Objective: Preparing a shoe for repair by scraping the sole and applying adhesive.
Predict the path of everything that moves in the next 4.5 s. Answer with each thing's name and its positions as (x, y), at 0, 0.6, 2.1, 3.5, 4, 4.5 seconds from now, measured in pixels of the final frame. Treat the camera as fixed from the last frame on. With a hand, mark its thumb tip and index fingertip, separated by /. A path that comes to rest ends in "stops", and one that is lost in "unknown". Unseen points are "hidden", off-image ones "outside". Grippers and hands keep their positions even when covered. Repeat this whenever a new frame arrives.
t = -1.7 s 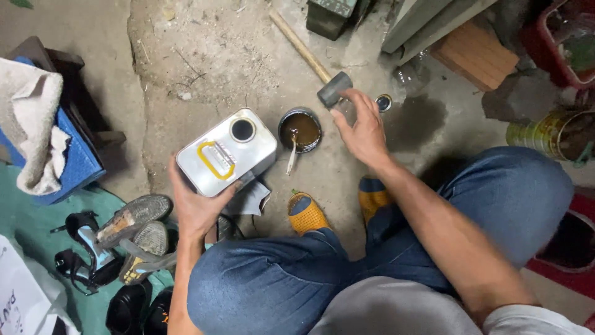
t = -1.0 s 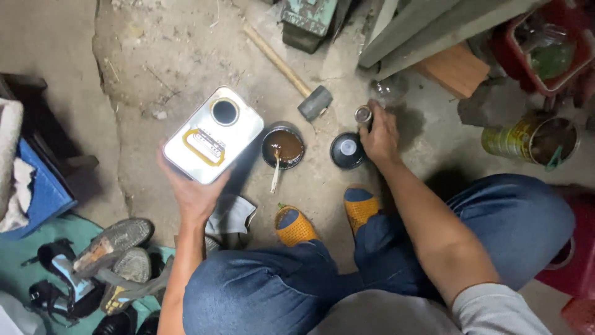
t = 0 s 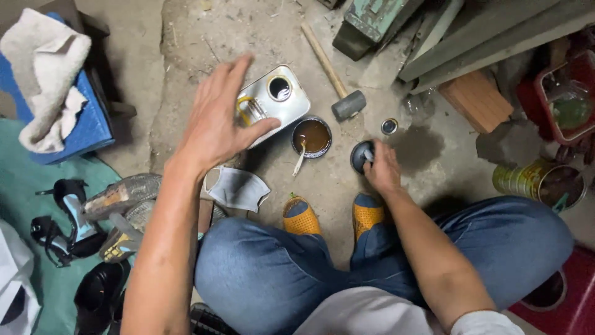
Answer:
translucent plastic plug: (368, 154) (370, 145) (281, 91) stops
small round metal cap: (390, 126) (390, 126) (390, 126) (390, 126) (363, 103) (311, 60)
left hand: (280, 123)/(254, 56) (271, 86)/(249, 53) (274, 82)/(260, 65) (259, 75)/(250, 75) (243, 74)/(235, 74) (257, 82)/(244, 72)
right hand: (368, 163)/(375, 140) (378, 146)/(378, 140) (291, 95)/(302, 64) (402, 129)/(413, 121) (384, 129)/(392, 109) (297, 66)/(307, 45)

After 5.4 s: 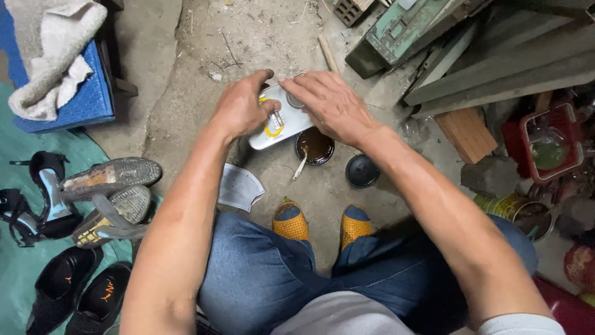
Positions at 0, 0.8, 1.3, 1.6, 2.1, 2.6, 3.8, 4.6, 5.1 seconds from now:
metal can with yellow handle: (282, 118) (282, 118) (282, 118) (282, 118) (282, 118) (269, 116) (546, 91) hidden hidden
left hand: (271, 109)/(270, 77) (289, 90)/(274, 81) (284, 98)/(270, 76) (288, 151)/(268, 71) (283, 142)/(255, 65) (189, 103)/(136, 45) (150, 123)/(115, 93) (151, 135)/(121, 100) (205, 178)/(196, 162)
right hand: (306, 108)/(284, 84) (307, 82)/(325, 57) (301, 93)/(310, 53) (299, 109)/(277, 85) (295, 105)/(279, 67) (286, 130)/(236, 102) (561, 78)/outside unknown

